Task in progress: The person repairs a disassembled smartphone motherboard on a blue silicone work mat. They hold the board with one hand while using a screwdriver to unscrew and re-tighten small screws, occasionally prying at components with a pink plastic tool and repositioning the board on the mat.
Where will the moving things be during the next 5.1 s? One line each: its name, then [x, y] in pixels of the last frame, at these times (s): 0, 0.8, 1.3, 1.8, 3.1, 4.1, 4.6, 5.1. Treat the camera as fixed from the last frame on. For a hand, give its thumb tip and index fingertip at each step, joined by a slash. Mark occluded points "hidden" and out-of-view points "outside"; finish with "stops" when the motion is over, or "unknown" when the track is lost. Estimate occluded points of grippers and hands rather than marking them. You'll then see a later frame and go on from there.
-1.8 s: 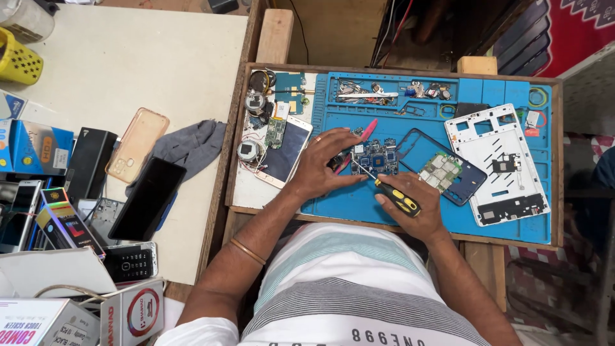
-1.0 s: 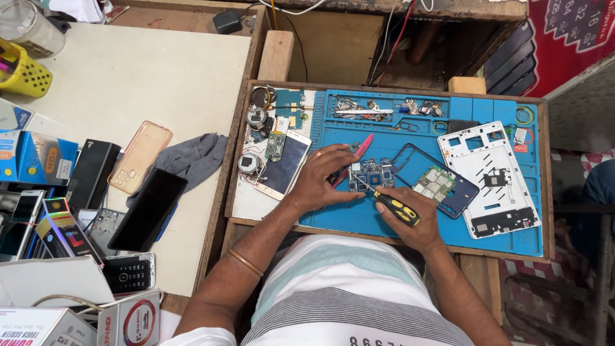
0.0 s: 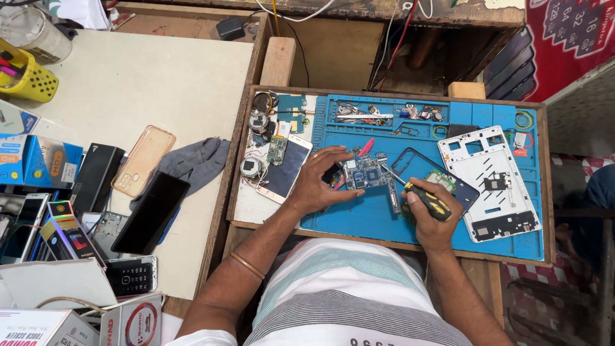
yellow and black screwdriver: [423, 196] [424, 194] [411, 192] [413, 192] [414, 193] [414, 191] [409, 202] [393, 207]
right hand: [410, 195]/[411, 181] [413, 190]/[415, 178] [395, 194]/[401, 176] [394, 196]/[400, 178] [397, 196]/[403, 177] [397, 194]/[403, 178] [394, 205]/[402, 188] [378, 213]/[382, 194]

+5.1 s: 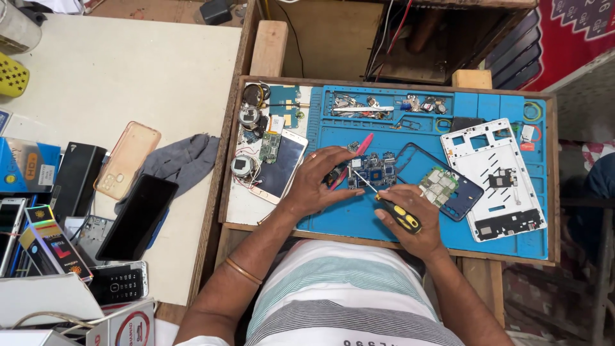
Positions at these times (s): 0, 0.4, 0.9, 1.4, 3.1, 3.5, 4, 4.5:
blue smartphone motherboard: [374, 172] [372, 173] [369, 167] [367, 167] [384, 171] [385, 171] [390, 168] [381, 174]
yellow and black screwdriver: [393, 209] [393, 207] [398, 207] [427, 190] [425, 189] [426, 189] [429, 188] [421, 190]
left hand: [360, 197]/[354, 155] [360, 196]/[354, 153] [358, 191]/[350, 149] [357, 192]/[346, 150] outside outside/[491, 339] [371, 200]/[358, 142] [367, 200]/[356, 148]
right hand: [378, 214]/[382, 194] [381, 213]/[380, 195] [387, 210]/[388, 192] [414, 189]/[421, 174] [404, 191]/[412, 174] [406, 189]/[415, 173] [410, 188]/[418, 171] [401, 193]/[408, 175]

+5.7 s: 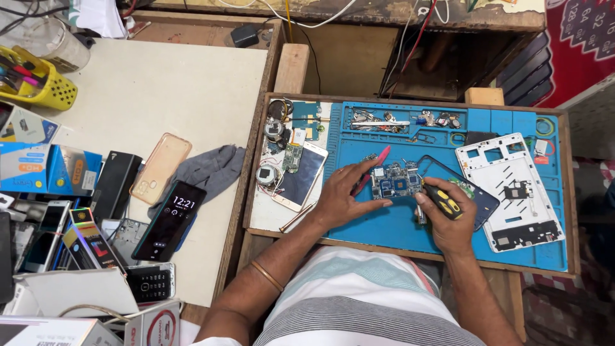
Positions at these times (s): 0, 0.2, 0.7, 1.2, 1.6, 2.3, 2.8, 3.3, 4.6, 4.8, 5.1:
yellow and black screwdriver: [437, 196] [436, 197] [420, 213] [415, 214] [447, 201] [442, 201] [437, 198] stops
left hand: [388, 208]/[377, 160] [386, 207]/[376, 160] [384, 206]/[377, 159] [383, 206]/[377, 160] [381, 199]/[371, 157] [379, 199]/[369, 157] [384, 212]/[378, 166] [385, 216]/[377, 169] stops
right hand: [418, 198]/[424, 182] [419, 195]/[424, 180] [408, 216]/[414, 198] [402, 219]/[403, 200] [433, 201]/[437, 186] [431, 198]/[434, 185] [419, 198]/[427, 181] [416, 201]/[424, 182] stops

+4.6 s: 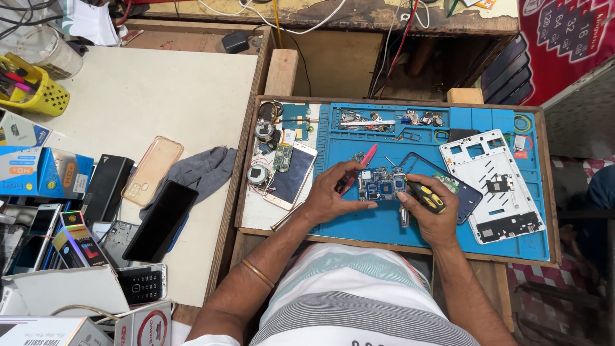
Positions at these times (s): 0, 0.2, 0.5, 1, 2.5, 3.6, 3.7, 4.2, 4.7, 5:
right hand: [400, 197]/[408, 178] [401, 198]/[408, 179] [400, 198]/[407, 179] [399, 201]/[406, 182] [401, 199]/[406, 181] [398, 200]/[397, 187] [398, 200]/[396, 187] [396, 200]/[395, 189] [400, 197]/[399, 184] [400, 197]/[399, 184]

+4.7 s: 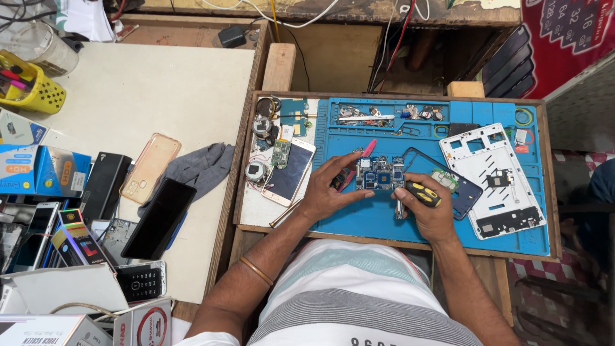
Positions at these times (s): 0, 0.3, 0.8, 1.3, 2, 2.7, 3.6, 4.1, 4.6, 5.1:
blue smartphone motherboard: [381, 176] [381, 177] [380, 179] [380, 179] [379, 179] [379, 179] [379, 186] [375, 191] [374, 193] [378, 186]
left hand: [370, 199]/[361, 154] [369, 200]/[360, 158] [371, 202]/[360, 158] [370, 202]/[361, 158] [370, 202]/[359, 161] [370, 202]/[360, 160] [372, 210]/[367, 163] [373, 215]/[374, 170] [373, 216]/[374, 172] [372, 209]/[368, 164]

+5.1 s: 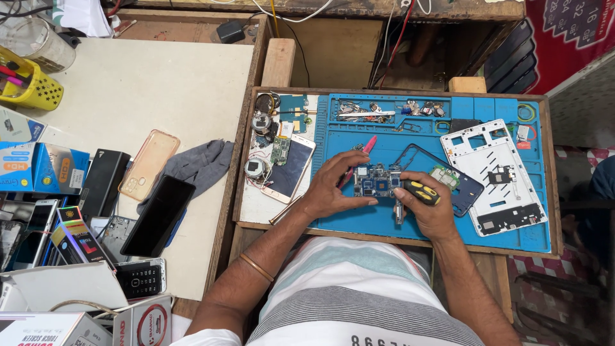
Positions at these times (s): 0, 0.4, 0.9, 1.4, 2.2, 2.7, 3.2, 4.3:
yellow and black screwdriver: [415, 188] [418, 187] [418, 187] [418, 187] [419, 187] [419, 187] [419, 186] [397, 204]
right hand: [397, 192]/[398, 179] [401, 189]/[401, 176] [399, 190]/[400, 177] [400, 190]/[401, 177] [400, 190]/[401, 177] [400, 190]/[401, 177] [401, 189]/[402, 176] [382, 208]/[385, 185]

